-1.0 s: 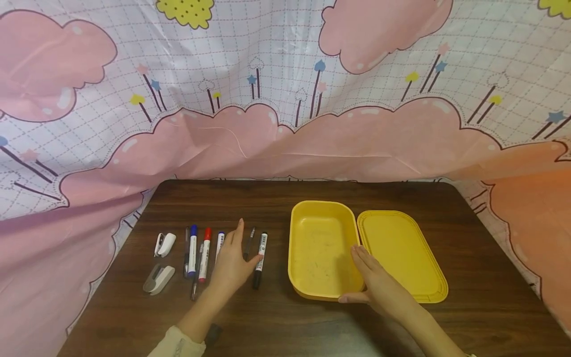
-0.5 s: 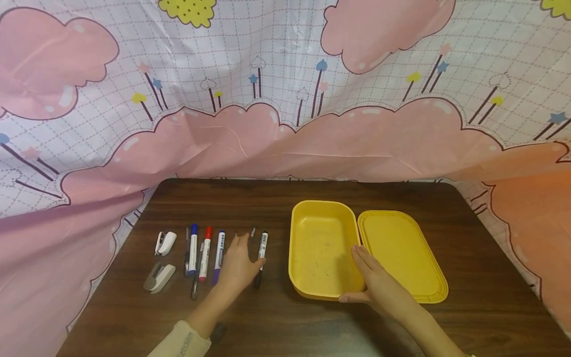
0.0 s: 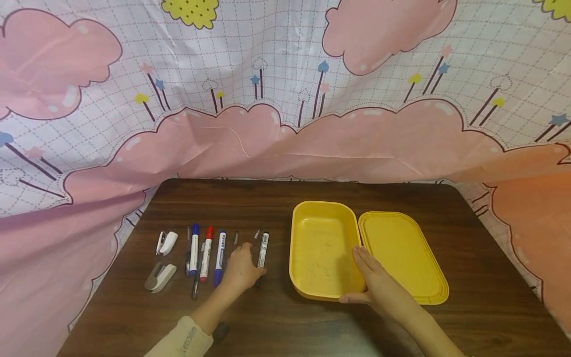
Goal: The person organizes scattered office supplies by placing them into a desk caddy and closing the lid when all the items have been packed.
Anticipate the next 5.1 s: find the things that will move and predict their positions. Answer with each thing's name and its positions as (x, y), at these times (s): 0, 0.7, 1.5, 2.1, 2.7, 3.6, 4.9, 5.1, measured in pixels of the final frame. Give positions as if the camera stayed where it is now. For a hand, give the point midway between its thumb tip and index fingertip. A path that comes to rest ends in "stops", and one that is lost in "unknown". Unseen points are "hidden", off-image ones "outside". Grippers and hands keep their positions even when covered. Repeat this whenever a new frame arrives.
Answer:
black-capped white marker: (261, 259) (261, 257) (287, 217) (319, 217) (335, 238) (343, 257) (346, 261) (346, 261)
left hand: (264, 257) (266, 260) (290, 224) (322, 222) (338, 245) (343, 266) (325, 224) (315, 212)

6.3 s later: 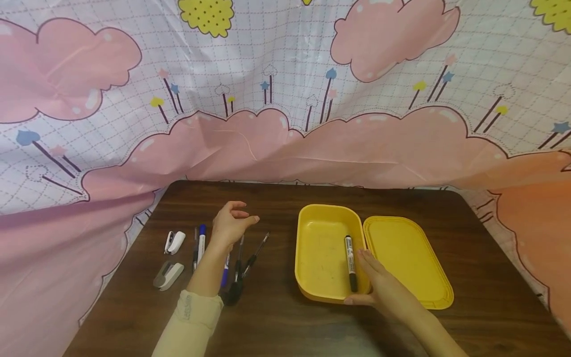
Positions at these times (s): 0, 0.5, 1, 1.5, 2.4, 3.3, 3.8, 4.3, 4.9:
clear pen with black grip: (255, 255) (255, 255) (255, 255) (252, 257) (273, 230) (321, 235) (338, 255) (341, 265) (346, 269)
left hand: (256, 211) (257, 234) (260, 245) (257, 251) (278, 228) (325, 230) (341, 251) (341, 263) (342, 262)

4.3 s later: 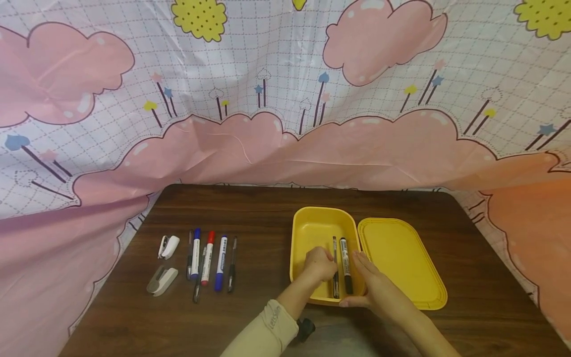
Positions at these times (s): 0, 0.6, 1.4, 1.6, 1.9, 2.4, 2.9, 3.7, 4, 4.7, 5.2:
clear pen with black grip: (232, 265) (232, 265) (232, 265) (232, 265) (232, 265) (232, 265) (232, 265) (231, 266) (233, 266) (243, 255) (261, 228)
left hand: (336, 265) (336, 264) (330, 241) (327, 234) (317, 224) (284, 215) (247, 232) (238, 256) (239, 256) (247, 251) (266, 219)

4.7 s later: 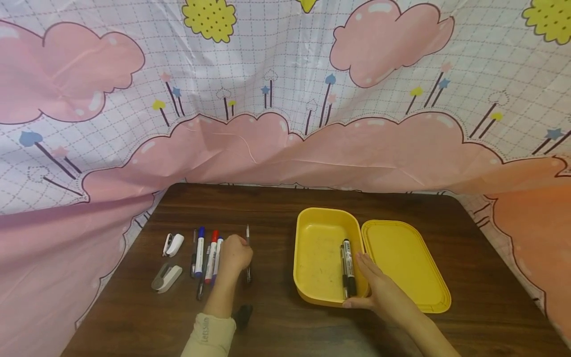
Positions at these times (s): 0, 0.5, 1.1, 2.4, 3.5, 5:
clear pen with black grip: (248, 254) (266, 227) (302, 221) (340, 259) (329, 270) (328, 270)
left hand: (252, 250) (271, 219) (306, 211) (340, 255) (340, 262) (321, 213)

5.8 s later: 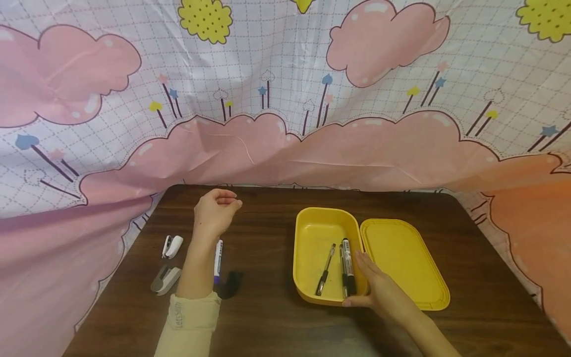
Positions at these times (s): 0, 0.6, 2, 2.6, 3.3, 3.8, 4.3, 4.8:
blue-capped white marker: (217, 266) (217, 266) (226, 267) (231, 255) (242, 238) (255, 231) (273, 226) (296, 238)
left hand: (243, 199) (225, 238) (231, 257) (233, 249) (247, 228) (260, 220) (278, 215) (302, 228)

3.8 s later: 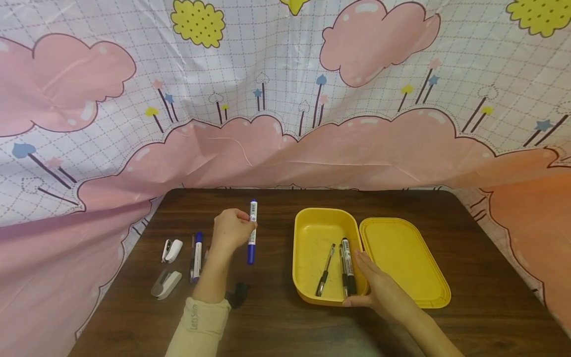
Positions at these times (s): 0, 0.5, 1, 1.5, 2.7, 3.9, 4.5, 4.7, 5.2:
blue-capped white marker: (252, 232) (270, 227) (294, 239) (317, 253) (333, 270) stops
left hand: (258, 221) (276, 216) (300, 228) (321, 243) (333, 259) (277, 203) (230, 214) (222, 223) (218, 242)

